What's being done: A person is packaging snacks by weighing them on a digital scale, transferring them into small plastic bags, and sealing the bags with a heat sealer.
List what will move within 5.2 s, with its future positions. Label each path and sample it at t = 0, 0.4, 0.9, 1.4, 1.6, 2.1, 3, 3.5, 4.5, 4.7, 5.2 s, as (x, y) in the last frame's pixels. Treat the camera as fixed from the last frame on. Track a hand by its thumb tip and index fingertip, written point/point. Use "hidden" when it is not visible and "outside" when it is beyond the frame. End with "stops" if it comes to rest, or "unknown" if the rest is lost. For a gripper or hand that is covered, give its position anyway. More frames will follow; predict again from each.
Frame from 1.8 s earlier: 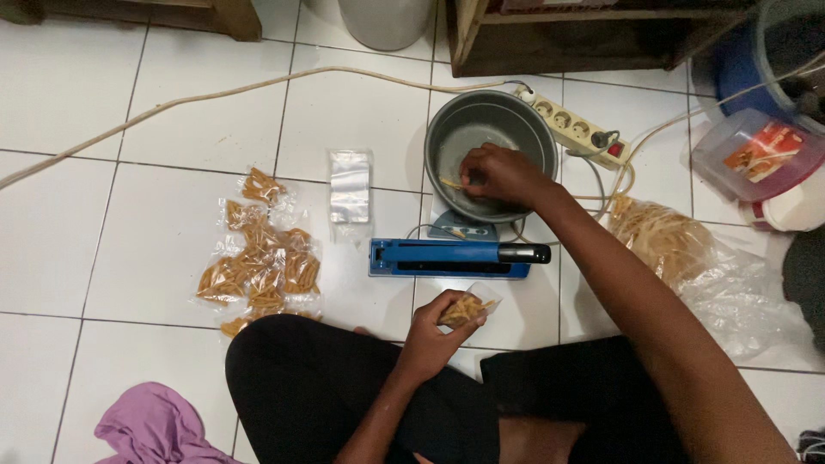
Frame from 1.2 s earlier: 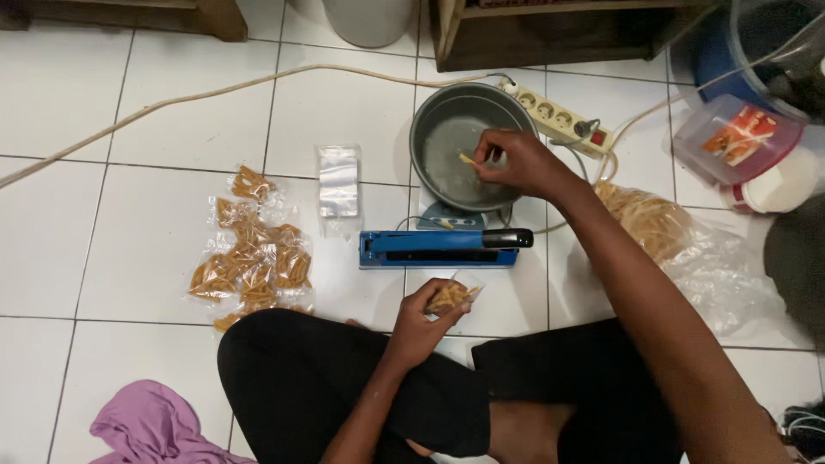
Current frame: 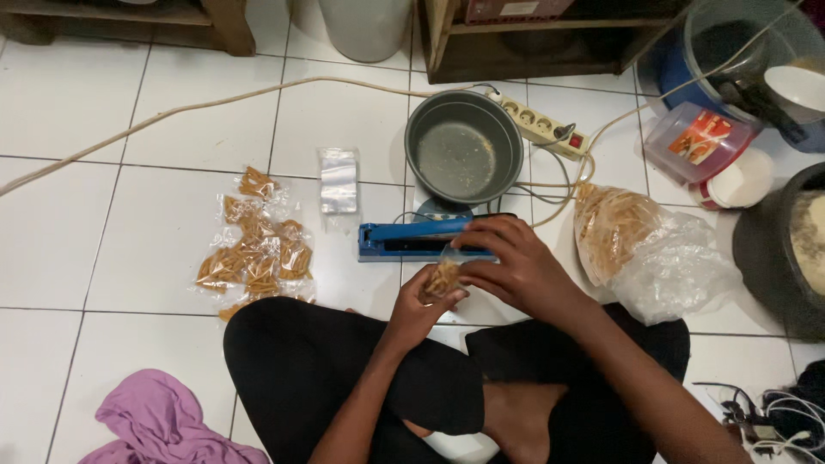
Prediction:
small clear bag of snack sticks: (442, 277) (449, 278) (450, 274) (448, 290) (447, 284) (448, 289) (451, 292) (460, 280) (454, 258) (449, 258) (436, 251)
left hand: (462, 293)/(457, 269) (462, 289)/(451, 267) (457, 287)/(449, 262) (443, 273)/(450, 265) (434, 267)/(447, 255) (442, 270)/(454, 263) (447, 273)/(454, 270) (457, 283)/(452, 263) (447, 286)/(453, 276) (442, 276)/(445, 269) (431, 267)/(429, 260)
right hand: (459, 280)/(458, 271) (460, 275)/(458, 270) (462, 277)/(461, 273) (465, 267)/(461, 259) (467, 275)/(472, 247) (459, 281)/(460, 280) (461, 274)/(460, 268) (470, 271)/(470, 268) (458, 278)/(447, 281) (454, 273)/(443, 275) (446, 265)/(438, 264)

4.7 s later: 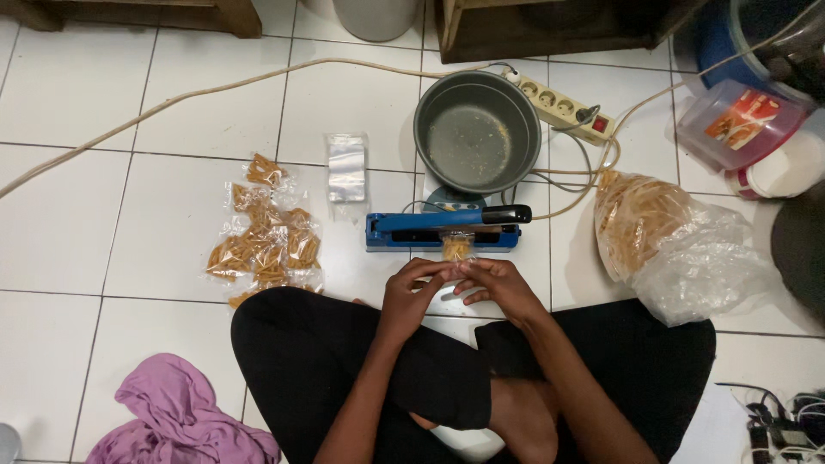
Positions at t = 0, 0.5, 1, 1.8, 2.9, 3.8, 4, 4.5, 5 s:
small clear bag of snack sticks: (456, 250) (444, 242) (437, 212) (434, 209) stops
left hand: (447, 270)/(452, 262) (438, 258)/(437, 251) (428, 242)/(426, 235) (429, 240)/(432, 239) (430, 236)/(434, 236) (439, 236)/(441, 239) stops
right hand: (461, 266)/(450, 267) (454, 256)/(446, 254) (450, 239)/(448, 244) (446, 236)/(444, 241) (446, 237)/(442, 240) (447, 238)/(444, 242) (451, 254)/(454, 252) (456, 212)/(464, 214) (459, 204)/(473, 226)

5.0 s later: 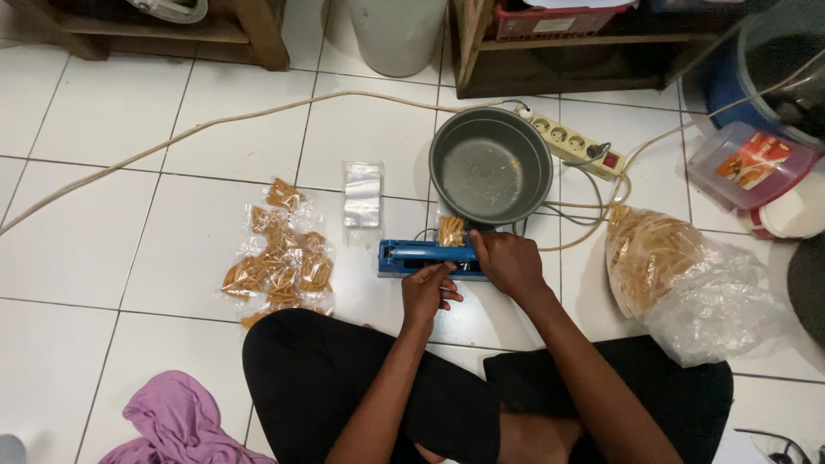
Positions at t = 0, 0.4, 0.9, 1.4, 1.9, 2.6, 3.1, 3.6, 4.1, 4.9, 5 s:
small clear bag of snack sticks: (451, 233) (451, 234) (452, 234) (452, 233) (453, 235) (452, 242) (453, 268) (454, 293) (454, 283) stops
left hand: (454, 267)/(453, 268) (453, 268)/(453, 269) (454, 267)/(451, 269) (454, 268)/(452, 269) (453, 268)/(453, 269) (456, 274)/(456, 277) (464, 291)/(465, 295) (456, 291)/(455, 286) (458, 282)/(453, 284) stops
right hand: (473, 234)/(485, 257) (475, 232)/(486, 258) (473, 229)/(482, 255) (477, 233)/(483, 255) (478, 232)/(484, 256) (595, 265)/(589, 264) (467, 289)/(464, 287) (466, 271)/(467, 269) (475, 236)/(473, 225) (478, 232)/(488, 251) (478, 234)/(487, 252)

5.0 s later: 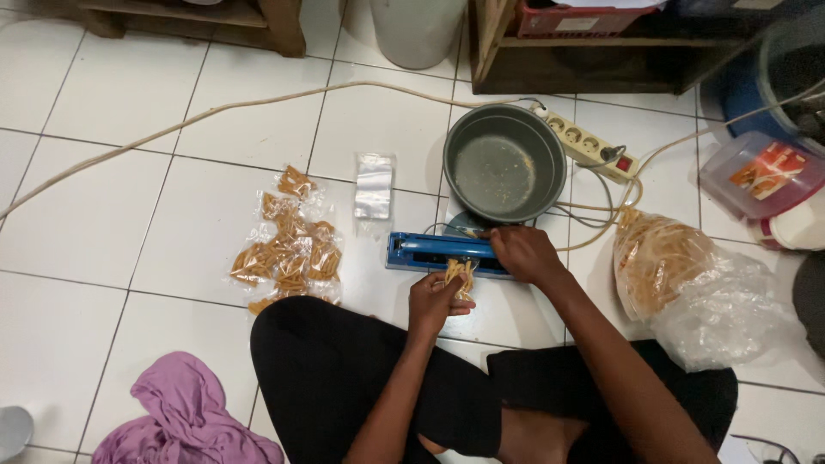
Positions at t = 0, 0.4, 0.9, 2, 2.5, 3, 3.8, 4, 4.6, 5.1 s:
small clear bag of snack sticks: (459, 277) (461, 278) (462, 277) (465, 284) (376, 271) (317, 257) stops
empty small clear plastic bag: hidden hidden hidden hidden hidden hidden (374, 187) (374, 189) (372, 222) (414, 304)
left hand: (466, 274)/(460, 277) (467, 276)/(460, 277) (465, 276)/(460, 276) (466, 283)/(461, 280) (371, 278)/(366, 261) (372, 260)/(375, 243) (357, 226)/(366, 212) (359, 231)/(358, 224) (345, 233)/(344, 231) (407, 292)/(409, 301)
right hand: (488, 230)/(495, 249) (488, 228)/(497, 250) (489, 228)/(496, 251) (623, 262)/(602, 248) (532, 305)/(526, 287) (524, 307)/(515, 289) (521, 310)/(509, 296) (519, 309)/(508, 297) (512, 314)/(500, 302) (472, 322)/(471, 284)

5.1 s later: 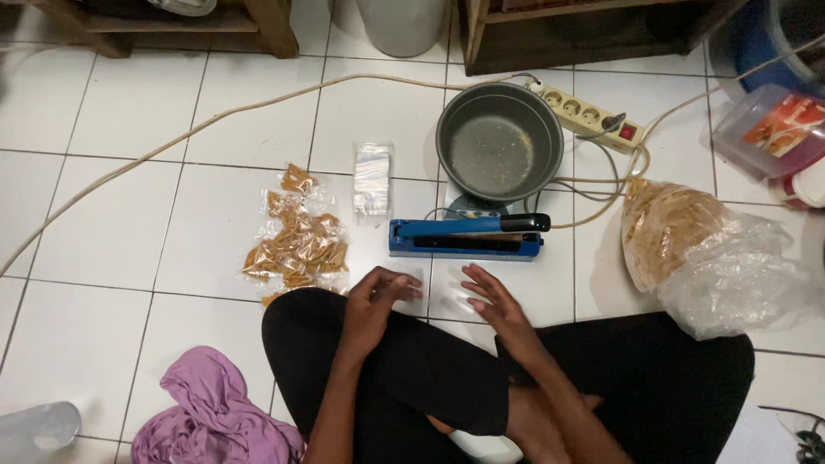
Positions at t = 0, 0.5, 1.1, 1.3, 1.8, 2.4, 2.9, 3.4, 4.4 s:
empty small clear plastic bag: (445, 294) (433, 313) (474, 305) (472, 301) (483, 302) (487, 302) (479, 301) stops
empty small clear plastic bag: (406, 286) (333, 252) (362, 196) (372, 182) stops
left hand: (405, 277)/(408, 286) (322, 258)/(326, 265) (336, 206)/(339, 201) (348, 204)/(320, 202) (471, 295)/(474, 294) (479, 295)/(483, 290) (487, 296)/(485, 296) stops
right hand: (472, 303)/(471, 266) (405, 324)/(409, 314) (470, 315)/(469, 285) (473, 306)/(468, 292) (501, 299)/(503, 296) (492, 299)/(491, 296) (701, 274)/(707, 276) (660, 224)/(667, 224) (686, 229)/(691, 220)

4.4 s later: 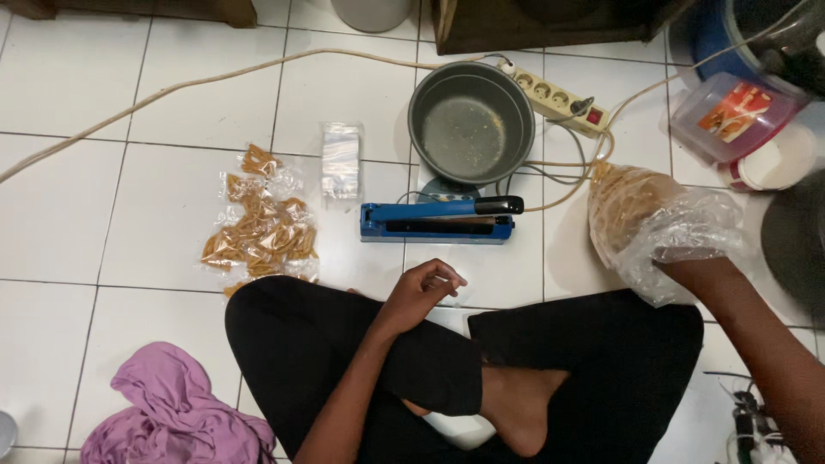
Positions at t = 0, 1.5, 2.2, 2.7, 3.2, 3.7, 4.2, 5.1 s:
handful of yellow snack sticks: hidden hidden hidden hidden (666, 264) (702, 254) (730, 292) (466, 150)
left hand: (458, 283)/(460, 280) (459, 286)/(451, 279) (442, 266)/(452, 266) (442, 265)/(447, 264) (447, 272)/(449, 274) (449, 276)/(451, 279) (450, 275)/(451, 281) (450, 275)/(453, 272)
right hand: (648, 209)/(652, 201) (636, 214)/(636, 195) (614, 220)/(611, 197) (629, 233)/(624, 207) (663, 249)/(654, 220) (695, 250)/(705, 248) (720, 287)/(724, 266) (470, 128)/(474, 113)

